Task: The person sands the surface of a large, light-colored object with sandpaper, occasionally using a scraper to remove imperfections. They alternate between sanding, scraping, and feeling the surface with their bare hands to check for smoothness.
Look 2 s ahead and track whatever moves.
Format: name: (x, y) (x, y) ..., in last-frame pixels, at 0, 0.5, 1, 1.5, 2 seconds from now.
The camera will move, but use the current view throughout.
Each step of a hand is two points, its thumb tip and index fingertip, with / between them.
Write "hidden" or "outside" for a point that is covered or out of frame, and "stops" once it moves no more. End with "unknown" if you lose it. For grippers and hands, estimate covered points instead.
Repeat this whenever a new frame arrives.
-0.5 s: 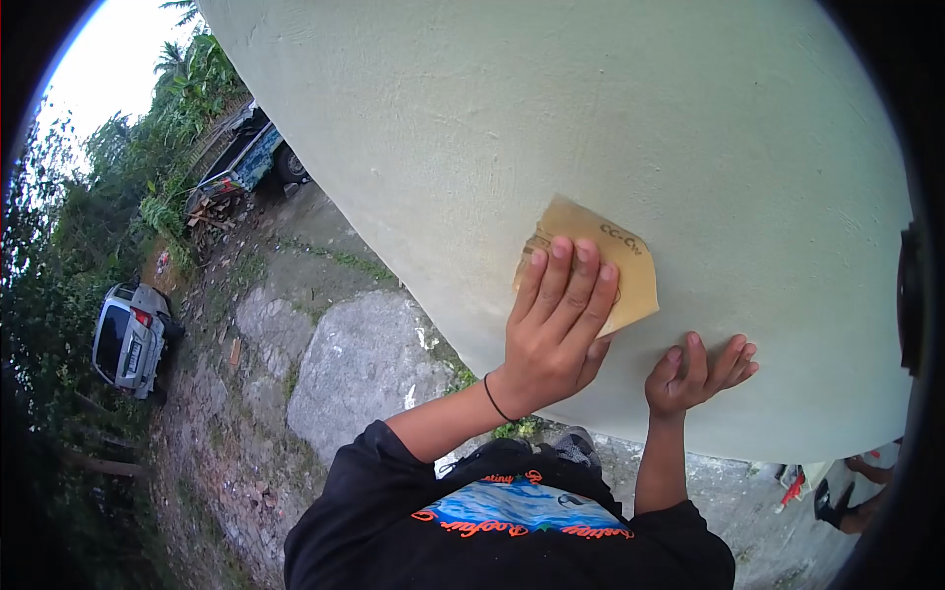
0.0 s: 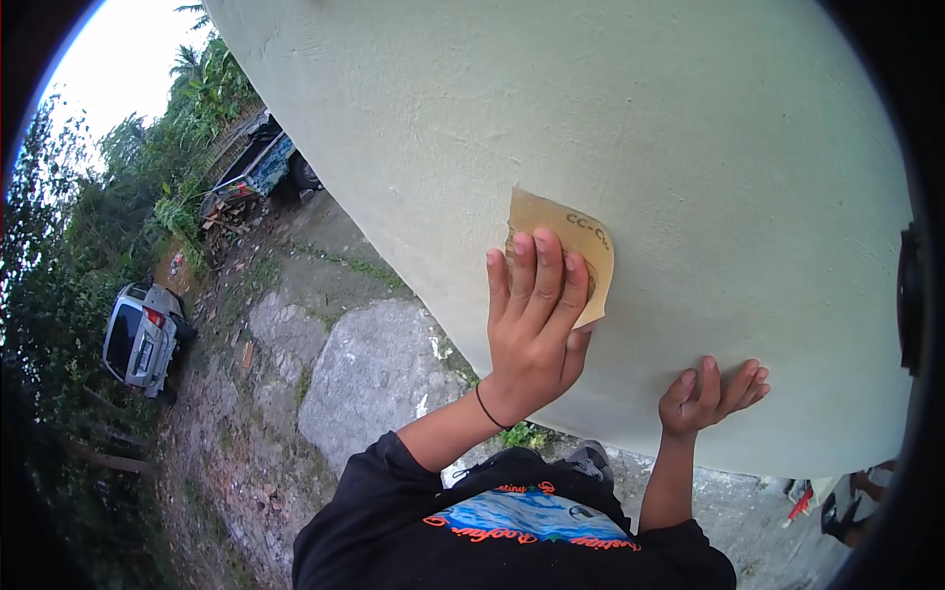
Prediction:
tan sandpaper sheet: (561, 257) (481, 206) (485, 282) (418, 211) (440, 218)
left hand: (590, 311)/(570, 246) (523, 264)/(492, 203) (512, 316)/(490, 265) (458, 224)/(424, 185) (469, 228)/(447, 183)

